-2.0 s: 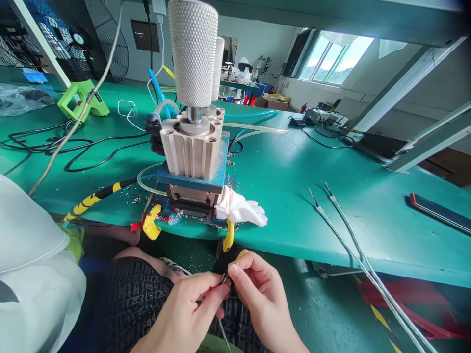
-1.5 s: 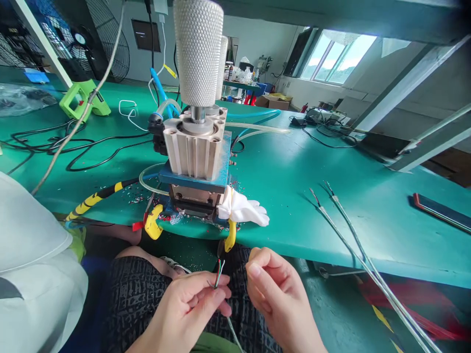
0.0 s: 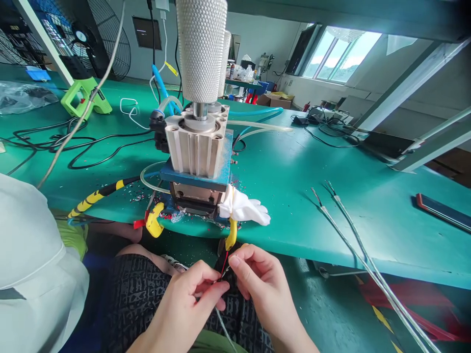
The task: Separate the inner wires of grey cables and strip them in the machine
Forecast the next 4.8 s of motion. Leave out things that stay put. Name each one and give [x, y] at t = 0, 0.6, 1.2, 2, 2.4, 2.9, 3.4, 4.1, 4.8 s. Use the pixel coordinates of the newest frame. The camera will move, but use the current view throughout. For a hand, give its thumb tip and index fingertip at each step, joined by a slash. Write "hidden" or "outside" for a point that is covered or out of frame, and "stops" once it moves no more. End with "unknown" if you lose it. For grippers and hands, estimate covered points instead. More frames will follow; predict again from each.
left hand: [225, 280]/[219, 290] [225, 284]/[222, 294] [225, 281]/[221, 294] [222, 270]/[224, 289] stops
right hand: [230, 253]/[233, 268] [226, 266]/[232, 278] [229, 263]/[233, 279] [228, 257]/[233, 275] [221, 265]/[225, 280] [226, 259]/[227, 272] [223, 263]/[226, 276] [226, 271]/[227, 283] [232, 268]/[227, 269]

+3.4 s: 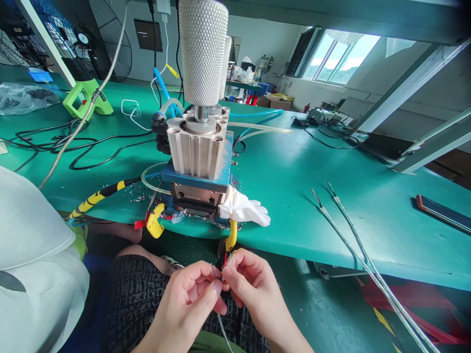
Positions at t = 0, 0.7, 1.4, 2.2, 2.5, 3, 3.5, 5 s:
grey multi-core cable: [219, 319] [218, 323] [214, 319] [205, 321] [203, 328] [197, 336] [199, 320] [199, 332]
left hand: [223, 276]/[226, 290] [221, 273]/[222, 293] [221, 272]/[220, 294] [218, 275]/[215, 292] [217, 284]/[213, 316] [218, 271]/[218, 299] [214, 271]/[210, 301] [213, 282]/[214, 310]
right hand: [223, 263]/[227, 277] [226, 271]/[228, 284] [232, 268]/[227, 269] [226, 265]/[222, 285] [227, 273]/[229, 290] [218, 271]/[215, 270] [225, 267]/[227, 284] [221, 263]/[220, 283]

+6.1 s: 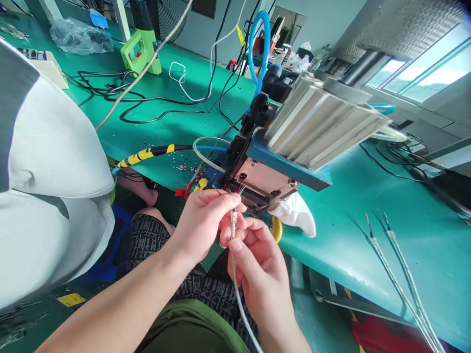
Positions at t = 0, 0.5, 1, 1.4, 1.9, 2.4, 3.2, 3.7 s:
grey multi-core cable: [235, 279] [230, 278] [230, 278] [231, 279] [231, 278] [231, 279] [237, 293] [237, 297]
left hand: [242, 193]/[244, 211] [239, 192]/[239, 208] [238, 193]/[238, 208] [239, 192]/[238, 208] [240, 193]/[240, 208] [239, 192]/[239, 207] [252, 222]/[247, 240] [254, 222]/[249, 242]
right hand: [232, 234]/[235, 226] [226, 228]/[238, 197] [226, 224]/[239, 197] [228, 221]/[238, 195] [229, 222]/[238, 196] [230, 221]/[236, 195] [234, 266]/[227, 285] [233, 270]/[225, 288]

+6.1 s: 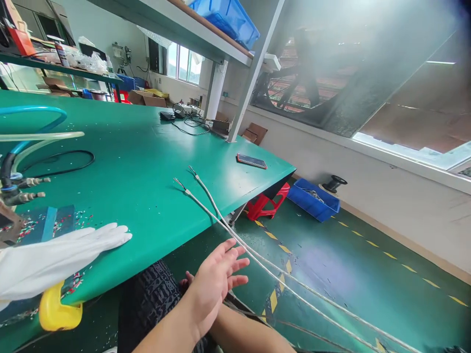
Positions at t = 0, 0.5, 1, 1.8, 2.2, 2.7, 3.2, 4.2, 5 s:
grey multi-core cable: [258, 262] [184, 281] outside outside outside outside outside outside outside
left hand: [236, 246]/[236, 241] [204, 292]/[211, 331] outside outside outside outside outside outside outside
right hand: [220, 277]/[211, 340] [187, 238]/[170, 270] outside outside outside outside outside outside [61, 348]/outside

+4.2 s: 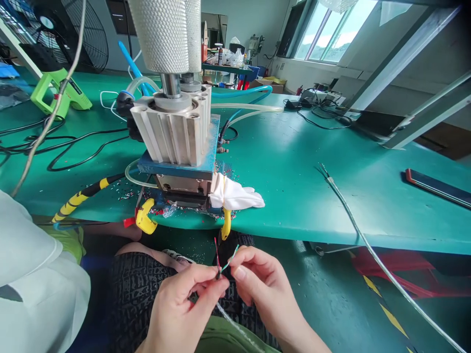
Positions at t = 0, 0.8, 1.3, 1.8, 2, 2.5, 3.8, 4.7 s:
grey multi-core cable: [230, 320] [228, 322] [229, 319] [220, 328] [228, 324] [212, 326] [211, 331] [222, 321]
left hand: [223, 278]/[222, 281] [221, 274]/[211, 286] [228, 277]/[226, 284] [227, 282]/[215, 291] [223, 278]/[217, 287] [219, 272]/[216, 286] [214, 279]/[214, 288] [222, 272]/[216, 283]
right hand: [234, 263]/[230, 269] [251, 252]/[248, 260] [224, 264]/[222, 276] [243, 262]/[239, 269] [229, 265]/[226, 272] [225, 269]/[214, 272] [224, 251]/[223, 262] [243, 241]/[236, 253]

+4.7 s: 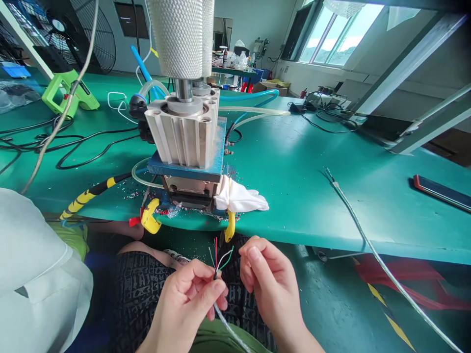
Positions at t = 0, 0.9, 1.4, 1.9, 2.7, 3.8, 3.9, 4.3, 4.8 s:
left hand: [226, 274]/[219, 285] [226, 274]/[220, 285] [227, 277]/[223, 287] [226, 270]/[223, 279] [223, 263]/[223, 282] [228, 278]/[230, 300] [229, 281]/[230, 306] [225, 272]/[225, 283] [219, 269]/[219, 286]
right hand: [248, 244]/[240, 255] [238, 254]/[234, 257] [250, 262]/[249, 278] [225, 267]/[223, 266] [223, 257]/[220, 267] [227, 253]/[233, 275] [228, 253]/[235, 274] [225, 259]/[231, 280] [221, 262]/[221, 276]

